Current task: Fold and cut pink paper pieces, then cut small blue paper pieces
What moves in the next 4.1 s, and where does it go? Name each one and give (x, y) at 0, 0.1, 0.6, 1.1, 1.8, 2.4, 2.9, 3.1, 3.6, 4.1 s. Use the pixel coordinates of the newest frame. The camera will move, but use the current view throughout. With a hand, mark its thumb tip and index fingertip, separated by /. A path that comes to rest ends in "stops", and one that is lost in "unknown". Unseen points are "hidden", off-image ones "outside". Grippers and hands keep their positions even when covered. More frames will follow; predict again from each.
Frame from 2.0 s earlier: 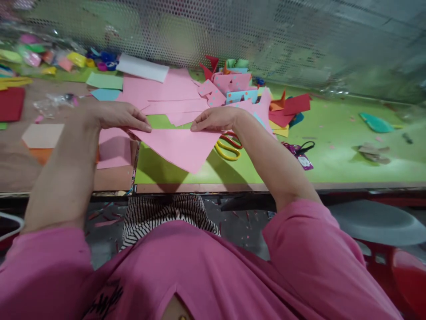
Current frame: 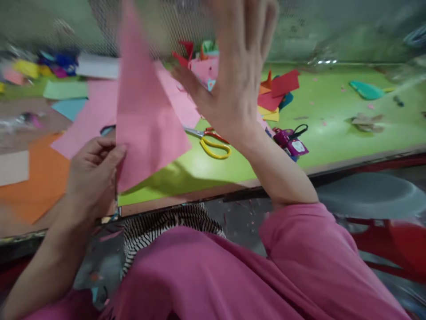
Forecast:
pink paper triangle: (145, 124) (135, 124) (166, 161) (176, 162) (166, 165) (164, 167) (164, 167) (163, 165) (161, 167) (165, 168)
left hand: (132, 149)/(126, 149) (129, 146)/(118, 147) (106, 155)/(106, 161) (132, 194)/(143, 205) (153, 185)/(162, 179) (158, 186)/(163, 182) (157, 185)/(163, 182) (157, 183)/(163, 182) (156, 188)/(157, 181) (150, 148)/(146, 154)
right hand: (167, 86)/(184, 26) (169, 77)/(181, 37) (166, 138)/(180, 135) (165, 132)/(182, 131) (158, 143)/(161, 143) (187, 182)/(186, 180) (185, 182)/(179, 180) (182, 179)/(179, 179) (180, 172)/(173, 172) (171, 146)/(170, 150)

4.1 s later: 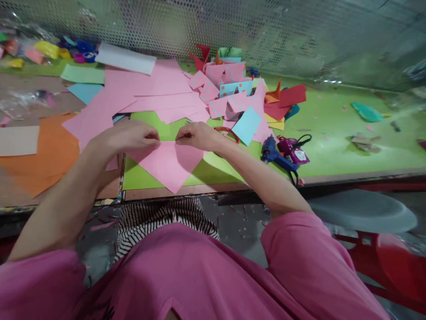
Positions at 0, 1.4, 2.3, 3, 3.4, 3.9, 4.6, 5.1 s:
pink paper triangle: (170, 161) (166, 161) (167, 150) (170, 149) (170, 148) (166, 148) stops
left hand: (159, 139)/(153, 144) (160, 135)/(156, 138) (167, 152)/(170, 153) (153, 164)/(150, 167) (159, 162)/(158, 165) (137, 160)/(132, 162) (135, 158)/(125, 165) (135, 155)/(123, 166)
right hand: (179, 140)/(177, 143) (184, 142)/(181, 144) (188, 160)/(184, 161) (180, 166)/(181, 165) (178, 161)/(179, 164) stops

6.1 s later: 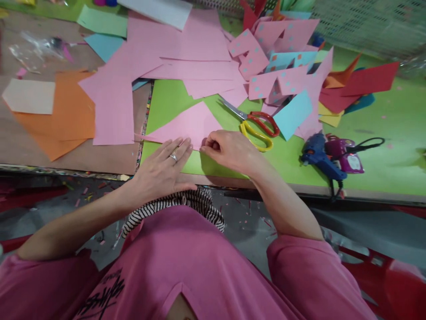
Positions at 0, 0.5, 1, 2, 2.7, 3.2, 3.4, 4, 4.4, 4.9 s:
left hand: (198, 189)/(192, 146) (195, 188)/(191, 145) (200, 192)/(197, 148) (199, 189)/(198, 150) (195, 188)/(185, 141) (148, 157)/(134, 126) (169, 151)/(178, 145) (181, 146)/(177, 153) (185, 144)/(176, 146) (149, 137)/(140, 141)
right hand: (202, 147)/(204, 149) (213, 150)/(216, 154) (229, 153)/(234, 159) (204, 176)/(210, 152) (223, 170)/(222, 148) (216, 169)/(219, 150) (219, 165)/(220, 153) (208, 152)/(206, 152) (209, 149)/(209, 151) (208, 148)/(211, 150)

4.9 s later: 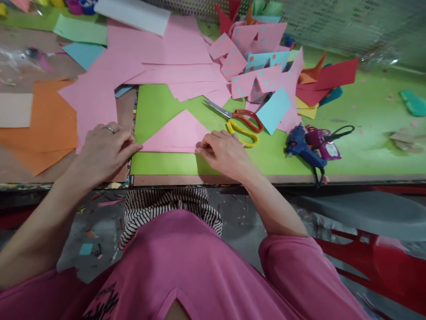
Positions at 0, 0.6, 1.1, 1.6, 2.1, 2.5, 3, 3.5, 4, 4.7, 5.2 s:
pink paper triangle: (180, 135) (182, 134) (185, 136) (185, 137) (185, 137) (185, 138) (186, 139) (187, 138) (185, 138) (190, 138) (186, 138)
left hand: (138, 142)/(129, 147) (187, 173)/(184, 147) (186, 175)/(186, 151) (188, 178)/(187, 152) (186, 179)/(187, 152) (186, 179)/(187, 151) (187, 180)/(187, 152) (190, 182)/(189, 155) (188, 180)/(191, 154) (189, 183)/(184, 150) (136, 151)/(139, 144)
right hand: (198, 147)/(201, 150) (200, 147)/(202, 152) (204, 151)/(207, 155) (217, 157)/(206, 153) (216, 151)/(218, 156) (219, 155)/(222, 159) (227, 157)/(231, 163) (237, 162)/(229, 150) (213, 171)/(212, 153) (204, 170)/(204, 153) (203, 165)/(203, 154)

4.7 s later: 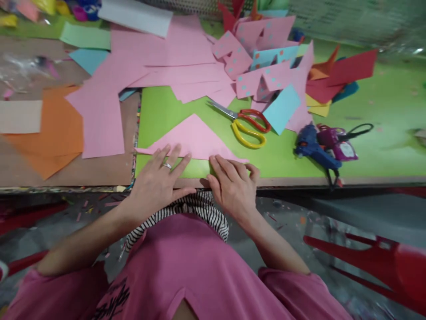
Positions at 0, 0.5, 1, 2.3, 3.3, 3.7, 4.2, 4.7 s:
left hand: (193, 187)/(188, 152) (140, 154)/(143, 148) (145, 157)/(155, 149) (173, 185)/(156, 150) (185, 187)/(167, 152) (184, 187)/(169, 151) (181, 189)/(170, 150) (193, 199)/(184, 147)
right hand: (208, 173)/(208, 155) (207, 168)/(207, 157) (156, 161)/(160, 147) (174, 162)/(170, 152) (170, 162)/(170, 148) (172, 177)/(171, 154) (209, 180)/(215, 153) (213, 174)/(219, 155)

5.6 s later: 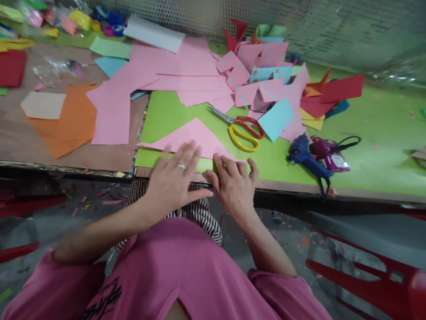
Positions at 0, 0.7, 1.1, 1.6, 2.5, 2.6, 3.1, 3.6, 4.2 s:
pink paper triangle: (194, 140) (191, 141) (191, 140) (189, 140) (187, 148) (188, 149) (177, 153) (178, 156) (181, 155)
left hand: (209, 189)/(198, 147) (180, 177)/(158, 141) (192, 183)/(185, 152) (194, 189)/(188, 150) (167, 156)/(174, 153) (169, 156)/(173, 148) (164, 153)/(173, 140) (163, 149)/(168, 141) (171, 166)/(169, 149)
right hand: (208, 171)/(214, 153) (207, 170)/(213, 154) (183, 175)/(189, 153) (225, 176)/(231, 157) (185, 198)/(189, 178) (184, 207)/(187, 180) (192, 182)/(193, 163) (188, 186)/(188, 178) (205, 168)/(208, 174)

